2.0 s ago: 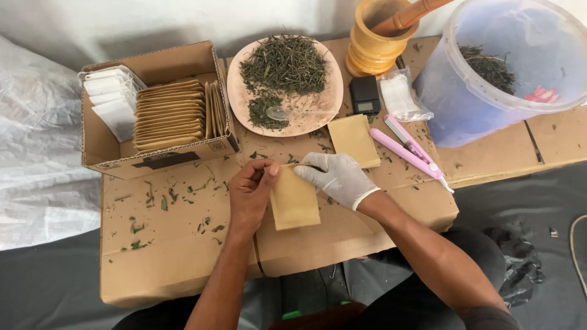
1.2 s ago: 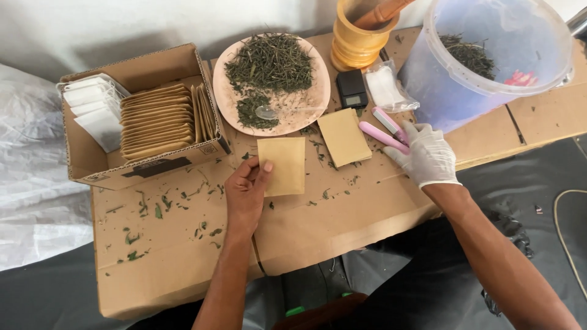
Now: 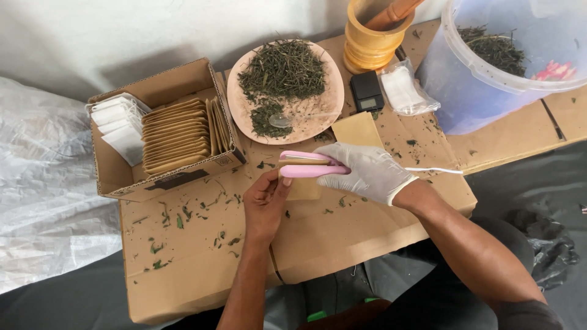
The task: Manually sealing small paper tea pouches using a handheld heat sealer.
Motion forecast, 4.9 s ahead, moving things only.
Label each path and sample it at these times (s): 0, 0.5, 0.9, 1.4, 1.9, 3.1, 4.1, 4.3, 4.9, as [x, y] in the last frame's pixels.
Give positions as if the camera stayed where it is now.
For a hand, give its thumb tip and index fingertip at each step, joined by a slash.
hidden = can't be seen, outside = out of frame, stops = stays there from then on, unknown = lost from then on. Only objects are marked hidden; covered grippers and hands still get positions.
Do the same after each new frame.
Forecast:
pink handheld heat sealer: [314, 166] [316, 165] [315, 168] [311, 178] [309, 177] [308, 162] [303, 169] stops
left hand: [288, 175]/[290, 167] [290, 176]/[292, 168] [294, 184]/[283, 158] [291, 183]/[286, 164] [285, 182]/[283, 166] [281, 174]/[288, 166] [280, 178]/[276, 157] stops
right hand: [318, 185]/[316, 154] [320, 181]/[318, 156] [319, 182]/[315, 160] [316, 190]/[314, 170] [314, 192]/[308, 167] [313, 175]/[309, 154] [309, 176]/[305, 159] stops

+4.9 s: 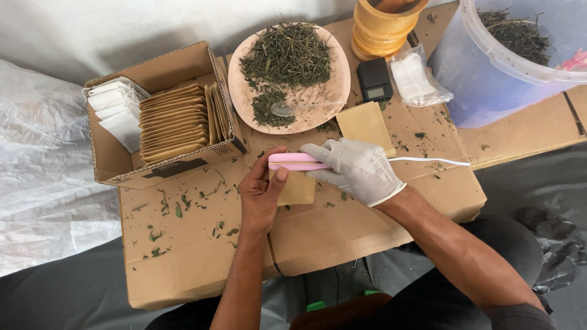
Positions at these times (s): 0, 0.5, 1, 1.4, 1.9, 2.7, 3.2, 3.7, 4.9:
left hand: [283, 169]/[278, 148] [283, 169]/[277, 148] [286, 168]/[285, 150] [283, 165]/[290, 155] [275, 161]/[292, 157] [276, 163]/[292, 156] [274, 161]/[293, 158] [271, 163]/[288, 163] [272, 161]/[289, 163]

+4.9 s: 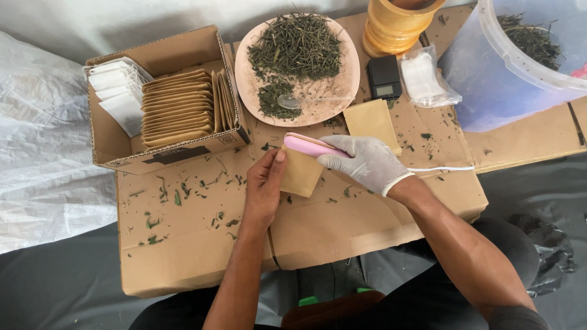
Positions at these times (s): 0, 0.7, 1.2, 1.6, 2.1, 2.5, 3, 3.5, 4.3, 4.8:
brown paper pouch: [301, 170] [303, 168] [303, 168] [303, 168] [301, 169] [300, 169] [300, 169] [297, 160] [292, 145] [293, 148]
pink handheld heat sealer: [316, 148] [318, 147] [318, 148] [317, 147] [316, 147] [315, 147] [314, 146] [312, 138] [304, 127] [303, 132]
left hand: [278, 153]/[295, 156] [279, 153]/[294, 157] [281, 154]/[295, 156] [283, 154]/[296, 154] [279, 153]/[294, 156] [277, 151]/[294, 152] [276, 152]/[293, 149] [276, 142]/[293, 142] [270, 130]/[283, 124] [270, 130]/[284, 125]
right hand: [317, 161]/[318, 143] [320, 155]/[317, 154] [322, 155]/[323, 165] [320, 154]/[318, 155] [313, 161]/[314, 144] [312, 161]/[314, 141] [314, 160]/[316, 139] [312, 149]/[316, 127] [307, 139]/[310, 114] [308, 143]/[311, 115]

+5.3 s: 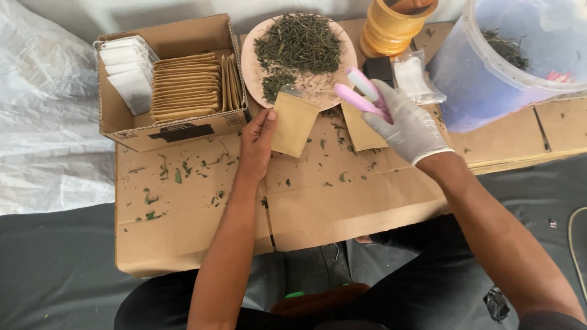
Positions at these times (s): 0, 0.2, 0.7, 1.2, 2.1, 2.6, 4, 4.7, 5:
brown paper pouch: [293, 125] [292, 125] [292, 125] [293, 127] [300, 119] [304, 135] [195, 48] [198, 53] hidden
pink handheld heat sealer: [366, 97] [400, 97] [411, 121] [413, 125] [419, 133] stops
left hand: [272, 114]/[286, 108] [271, 114]/[285, 108] [271, 115]/[285, 111] [269, 117]/[283, 114] [272, 123]/[284, 119] [302, 146]/[300, 133] [171, 49]/[179, 45] [175, 40]/[192, 46] [201, 32]/[190, 60]
right hand: [356, 116]/[366, 82] [393, 118]/[410, 87] [407, 139]/[424, 117] [408, 136]/[424, 110] [319, 126]/[322, 123] [312, 142]/[314, 135] [333, 149]/[326, 140] [331, 150]/[323, 142] [324, 157]/[317, 151]

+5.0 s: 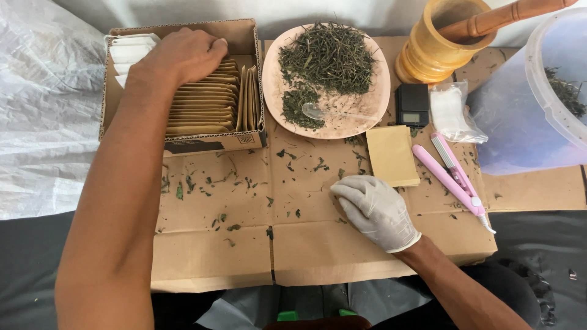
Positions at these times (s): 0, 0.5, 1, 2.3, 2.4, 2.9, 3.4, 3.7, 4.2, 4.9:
white tea bag with string: hidden hidden hidden hidden hidden hidden [126, 49] [125, 52] [329, 154] [361, 184]
left hand: [221, 40]/[205, 67] [224, 54]/[214, 78] [228, 44]/[210, 68] [151, 85]/[141, 61] [148, 81]/[141, 65] [122, 74]/[135, 59] [97, 33]/[100, 44] outside/[79, 14] [312, 151]/[315, 147] [292, 176]/[289, 175]
right hand: [341, 195]/[333, 186] [342, 195]/[334, 187] [341, 193]/[334, 185] [314, 176]/[305, 169] [314, 176]/[305, 168] [314, 175]/[304, 169] [315, 176]/[306, 169] [317, 172]/[306, 167] [329, 184]/[345, 134] [355, 150]/[356, 153]

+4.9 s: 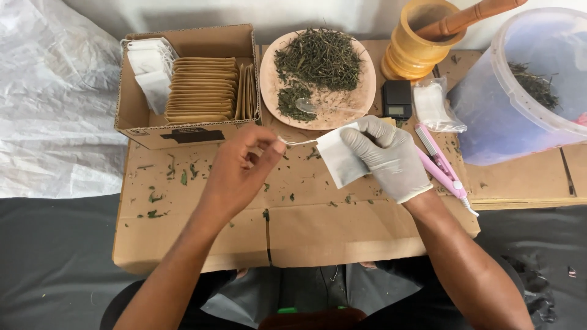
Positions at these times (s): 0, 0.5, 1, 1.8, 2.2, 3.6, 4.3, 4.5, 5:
pink handheld heat sealer: [438, 164] [438, 164] [438, 164] [443, 155] [388, 175] [343, 169] [341, 172] [339, 174] [336, 171]
white tea bag with string: [345, 156] [332, 163] [318, 154] [323, 155] [337, 170] [336, 171] [333, 171] [332, 168] [328, 166]
left hand: [283, 146]/[281, 149] [329, 204]/[320, 146] [312, 152]/[308, 122] [316, 158]/[318, 122] [330, 172]/[336, 137] [329, 173]/[337, 138] [331, 184]/[333, 145] [328, 182]/[331, 152] [325, 179]/[328, 155]
right hand: [340, 128]/[341, 131] [325, 142]/[330, 142] [364, 141]/[363, 127] [435, 167]/[453, 151] [386, 191]/[390, 161] [347, 179]/[344, 157] [348, 182]/[344, 162] [346, 183]/[343, 165] [345, 178]/[340, 159]

